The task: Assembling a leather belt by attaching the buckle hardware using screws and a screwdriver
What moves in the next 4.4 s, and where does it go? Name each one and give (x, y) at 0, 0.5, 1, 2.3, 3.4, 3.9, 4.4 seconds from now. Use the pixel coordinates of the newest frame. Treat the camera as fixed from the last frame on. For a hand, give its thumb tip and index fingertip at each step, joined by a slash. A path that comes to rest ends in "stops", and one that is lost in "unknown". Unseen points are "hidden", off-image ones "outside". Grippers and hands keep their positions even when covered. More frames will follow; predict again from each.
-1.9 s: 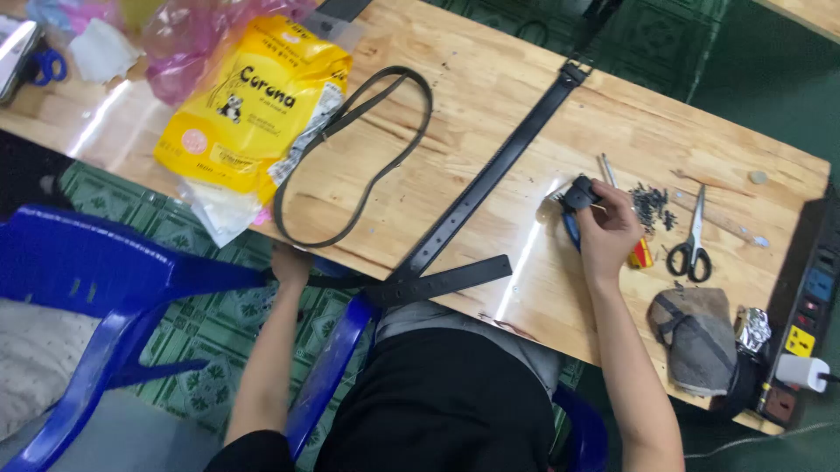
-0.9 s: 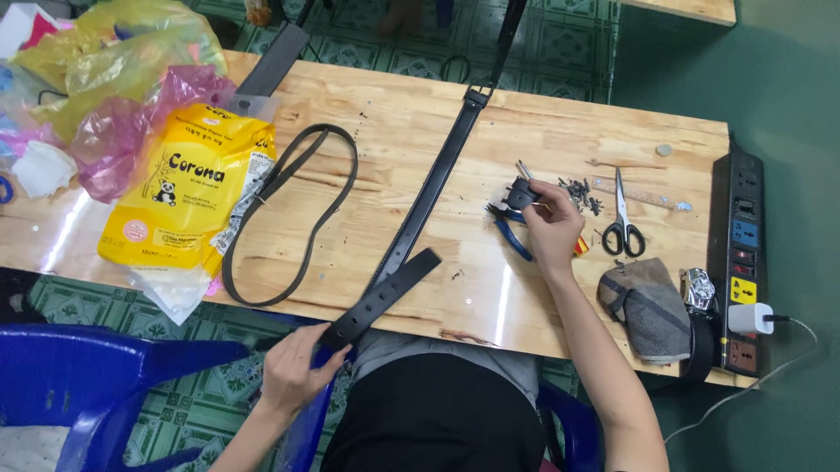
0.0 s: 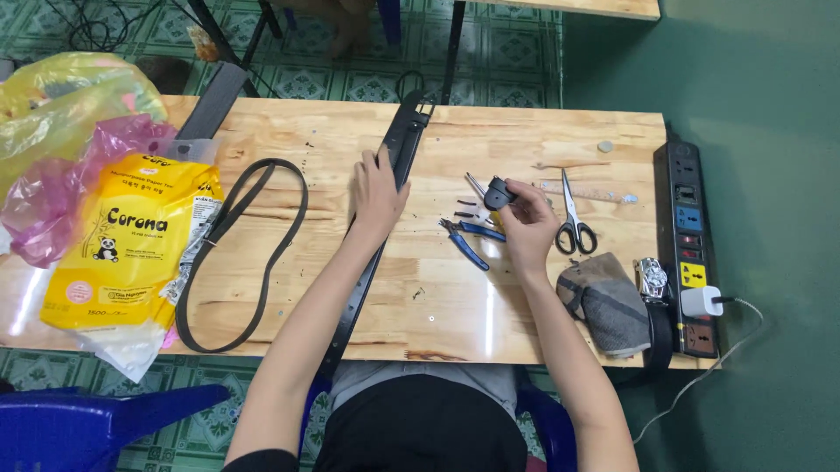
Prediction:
black leather belt with punched holes: (371, 249) (347, 244) (342, 233) stops
black belt buckle: (497, 194) (488, 197) (465, 204) (442, 209) stops
left hand: (406, 184)/(383, 149) (388, 211)/(382, 190) (403, 201)/(416, 187) (438, 220)/(431, 202) (436, 221)/(431, 209) (433, 222)/(428, 204) (433, 221)/(426, 203)
right hand: (500, 203)/(508, 185) (490, 206)/(498, 188) (467, 216)/(472, 192) (446, 226)/(446, 210) (438, 230)/(439, 221) (436, 231)/(436, 224) (431, 230)/(432, 224)

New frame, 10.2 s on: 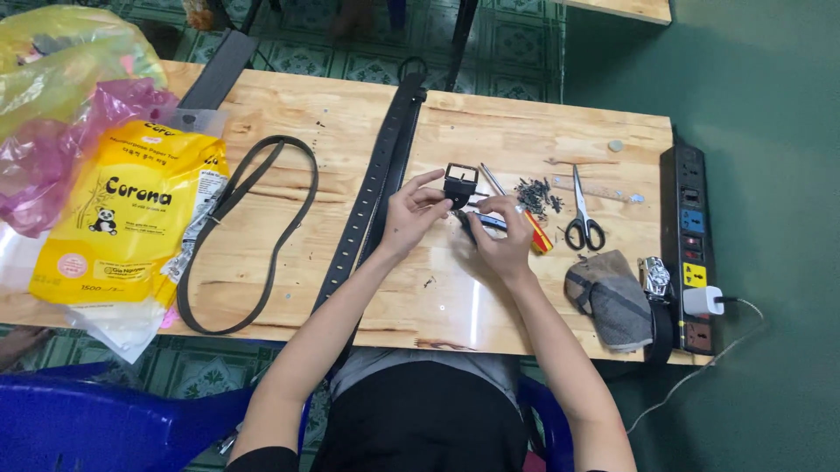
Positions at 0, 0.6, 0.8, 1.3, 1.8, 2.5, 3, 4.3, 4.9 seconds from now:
black belt buckle: (459, 185) (466, 191) (467, 192) (466, 192) (467, 194) stops
left hand: (449, 204)/(441, 170) (459, 216)/(448, 174) (459, 215)/(449, 173) (455, 217)/(452, 175) (457, 219)/(451, 177) (458, 220)/(452, 175) (454, 221)/(450, 178) (456, 228)/(452, 183) (456, 226)/(454, 185)
right hand: (469, 212)/(480, 215) (466, 213)/(489, 209) (465, 213)/(489, 210) (466, 214)/(490, 218) stops

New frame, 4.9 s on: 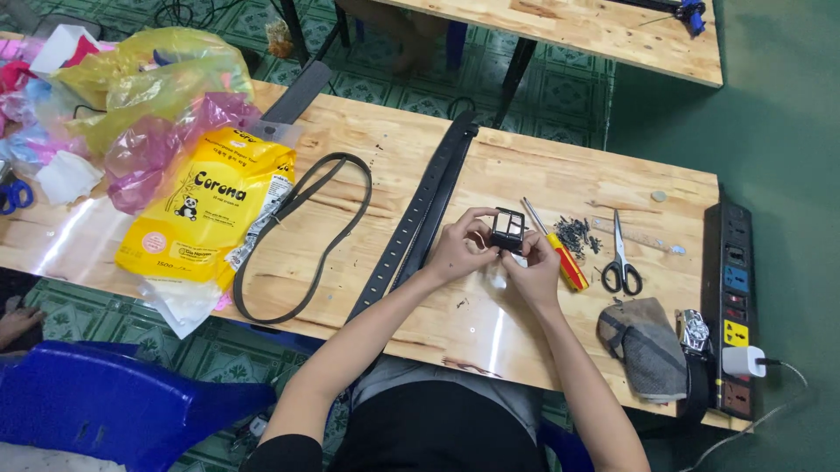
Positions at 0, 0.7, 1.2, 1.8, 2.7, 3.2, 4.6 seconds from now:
right hand: (507, 254)/(529, 256) (506, 253)/(529, 257) (503, 245)/(523, 250) (502, 245)/(506, 239) stops

